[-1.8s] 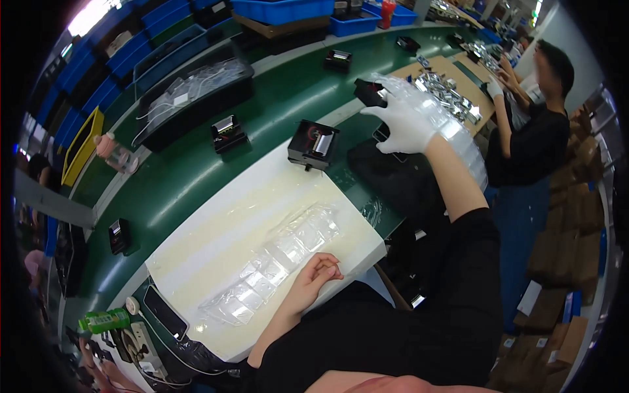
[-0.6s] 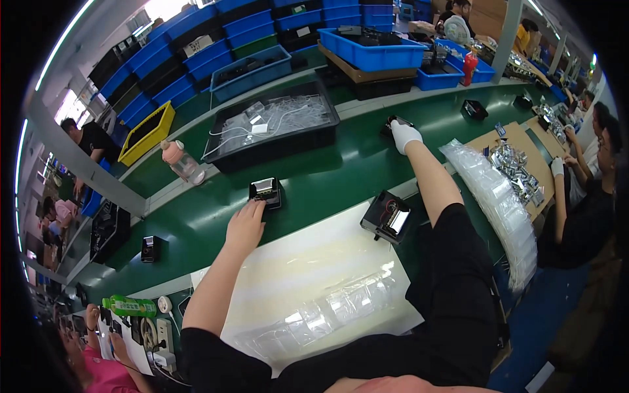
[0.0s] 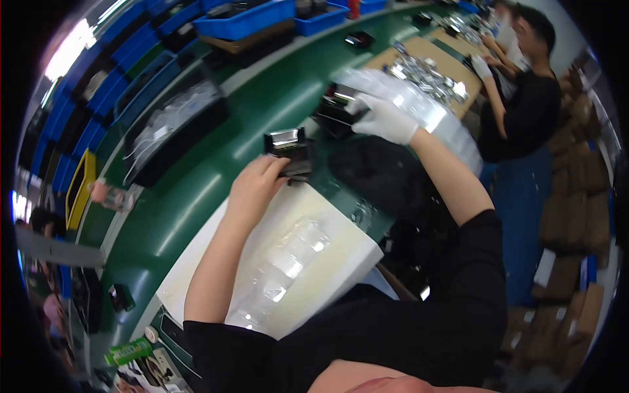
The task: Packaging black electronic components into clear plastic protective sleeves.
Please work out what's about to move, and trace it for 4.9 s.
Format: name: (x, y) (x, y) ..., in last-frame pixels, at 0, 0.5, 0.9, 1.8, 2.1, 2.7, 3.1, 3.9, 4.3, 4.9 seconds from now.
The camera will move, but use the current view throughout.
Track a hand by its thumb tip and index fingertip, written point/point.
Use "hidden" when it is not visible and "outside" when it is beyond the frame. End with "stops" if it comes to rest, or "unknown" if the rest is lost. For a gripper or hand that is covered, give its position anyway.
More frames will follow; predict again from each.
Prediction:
black component housing: hidden hidden (430, 234) (388, 285) (277, 184) (281, 137) (286, 139) (283, 153) stops
black component housing: hidden hidden hidden (424, 273) (480, 212) (336, 102) stops
left hand: (285, 183)/(286, 160) (300, 300)/(309, 291) (330, 292)/(336, 283) (387, 290)/(384, 270) (254, 171)/(248, 157) (262, 127)/(261, 126) (268, 137)/(257, 129) (321, 273)/(310, 262) (401, 295)/(420, 292) (322, 285)/(329, 275)
right hand: (361, 127)/(357, 113) (422, 265)/(426, 237) (426, 252)/(432, 230) (426, 278)/(424, 269) (492, 206)/(484, 185) (358, 83)/(352, 76) (485, 190)/(477, 187) (383, 230)/(389, 220) (372, 231)/(378, 219) (439, 229)/(438, 213)

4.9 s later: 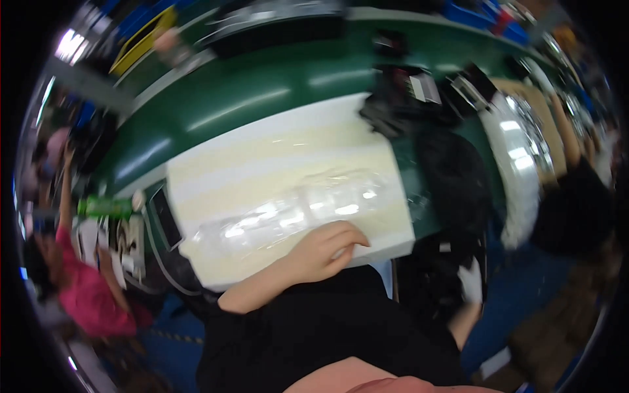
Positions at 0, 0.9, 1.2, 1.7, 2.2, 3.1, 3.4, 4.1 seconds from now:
black component housing: hidden (178, 152) (174, 158) (154, 175) stops
left hand: (350, 246)/(364, 242) (217, 263)/(201, 252) (202, 236)/(172, 236) (198, 206)/(168, 198) (192, 216)/(160, 207) (197, 217)/(167, 205) (198, 214)/(170, 201) (199, 229)/(174, 219)
right hand: (461, 269)/(468, 255) (173, 148)/(183, 145) (163, 153)/(175, 142) (149, 168)/(145, 151) (318, 216)/(318, 181) (352, 235)/(345, 217) stops

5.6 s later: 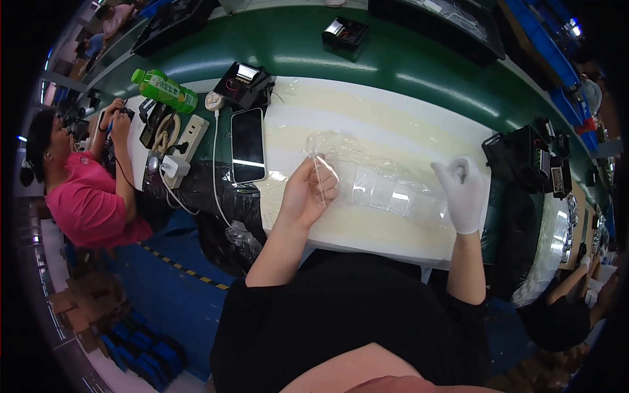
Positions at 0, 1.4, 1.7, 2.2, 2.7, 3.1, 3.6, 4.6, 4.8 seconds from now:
black component housing: (345, 35) (345, 35) (345, 35) (345, 35) (345, 35) (345, 35) (345, 35) (230, 16) (313, 51)
long clear plastic sleeve: (378, 184) (370, 180) (369, 181) (372, 184) (369, 171) (382, 180) (368, 184) (372, 190) (372, 190)
small clear plastic pane: hidden hidden hidden hidden hidden hidden (375, 168) (400, 199) (415, 143)
left hand: (316, 162)/(316, 165) (295, 164)/(300, 163) (294, 164)/(301, 163) (288, 160)/(296, 165) (302, 150)/(304, 161) (318, 148)/(322, 165) (313, 151)/(319, 160) (229, 18)/(230, 17) (290, 22)/(311, 40)
right hand: (440, 179)/(451, 166) (419, 94)/(426, 75) (411, 95)/(419, 69) (392, 89)/(396, 56) (332, 195)/(312, 160) (326, 200)/(318, 160) (395, 160)/(395, 153) (409, 200)/(404, 181) (410, 156)/(406, 141)

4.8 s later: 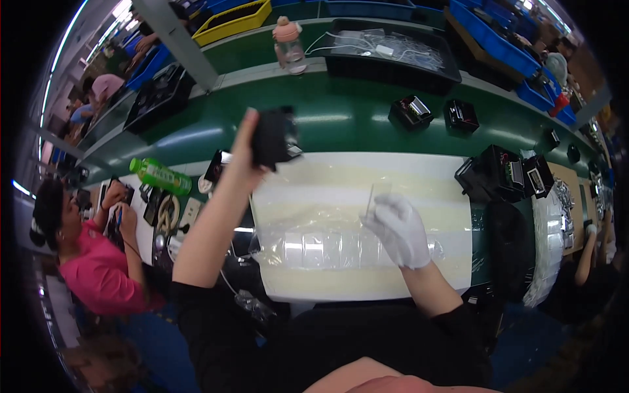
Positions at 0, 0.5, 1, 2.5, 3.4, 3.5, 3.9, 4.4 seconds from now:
black component housing: (275, 138) (326, 222) (309, 124) (254, 129) stops
black component housing: (412, 112) (412, 112) (412, 112) (412, 112) (311, 103) (332, 131) (368, 213) (398, 199)
long clear plastic sleeve: (344, 248) (344, 248) (344, 248) (392, 247) (368, 242) stops
small clear plastic pane: (379, 199) (350, 204) hidden hidden hidden hidden hidden hidden
small clear plastic pane: hidden hidden hidden hidden (401, 193) (412, 192) (388, 201) (409, 201)
left hand: (251, 113)/(273, 123) (294, 179)/(328, 183) (322, 127)/(305, 115) (321, 220)/(333, 234) (301, 111)/(299, 112) (308, 108)/(315, 117) (361, 152)/(370, 181) (389, 145)/(392, 173)
right hand: (376, 213)/(371, 199) (361, 205)/(356, 198) (376, 230)/(380, 218) (352, 246)/(349, 227) (421, 195)/(414, 190) (421, 193)/(414, 188) (396, 206)/(395, 210) (415, 210)/(416, 215)

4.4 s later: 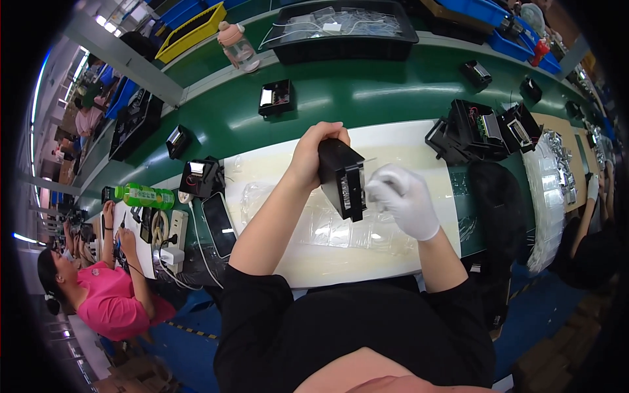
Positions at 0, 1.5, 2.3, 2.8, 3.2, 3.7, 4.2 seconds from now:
black component housing: (342, 177) (245, 102) stops
black component housing: (276, 97) (276, 97) (276, 97) (276, 97) (193, 126) (244, 161) (295, 196)
long clear plastic sleeve: (339, 226) (356, 229) (360, 227) (341, 232) stops
small clear plastic pane: hidden hidden (312, 240) (332, 225) (325, 228) (332, 181) (332, 188)
left hand: (336, 123)/(344, 150) (295, 232)/(295, 232) (292, 256)/(300, 241) (246, 196)/(240, 184) (198, 130)/(197, 125) (220, 121)/(261, 133) (277, 140)/(317, 167)
right hand: (373, 186)/(375, 190) (334, 252)/(329, 229) (321, 247)/(313, 223) (350, 218)/(342, 213) (335, 231)/(330, 220) (335, 188)/(342, 182) (340, 189)/(347, 187)

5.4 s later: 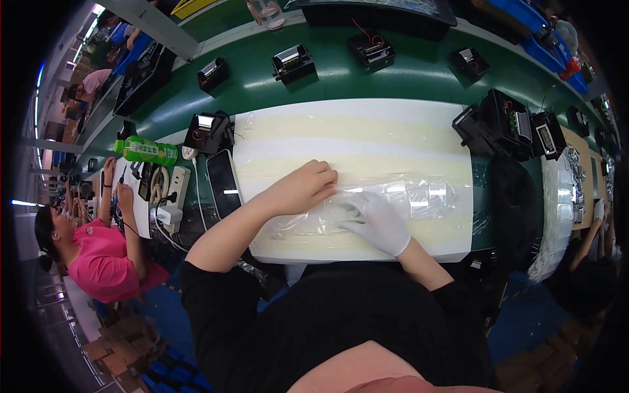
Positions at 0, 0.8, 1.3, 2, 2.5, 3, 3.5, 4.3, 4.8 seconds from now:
black component housing: (371, 51) (371, 51) (371, 51) (309, 67) (314, 171) (320, 91) (254, 58) stops
long clear plastic sleeve: (364, 206) (365, 202) (353, 201) (342, 204) (342, 204) (342, 204) (360, 205) (363, 198) (371, 192)
small clear plastic pane: hidden (335, 200) (381, 212) (417, 143) (343, 146) hidden hidden hidden hidden
small clear plastic pane: hidden hidden hidden hidden hidden hidden hidden (399, 221) (458, 195)
left hand: (337, 195)/(330, 183) (332, 181)/(325, 181) (314, 186)/(319, 174) (295, 79)/(302, 70) (297, 103)/(311, 122) (317, 70)/(318, 71) (355, 185)/(343, 182) (343, 180)/(346, 172) (327, 234)/(336, 215)
right hand: (344, 221)/(345, 203) (340, 209)/(343, 190) (391, 220)/(391, 209) (417, 159)/(417, 144) (362, 160)/(356, 150) (359, 176)/(356, 161) (355, 218)/(353, 199) (408, 231)/(413, 225) (448, 212)/(458, 210)

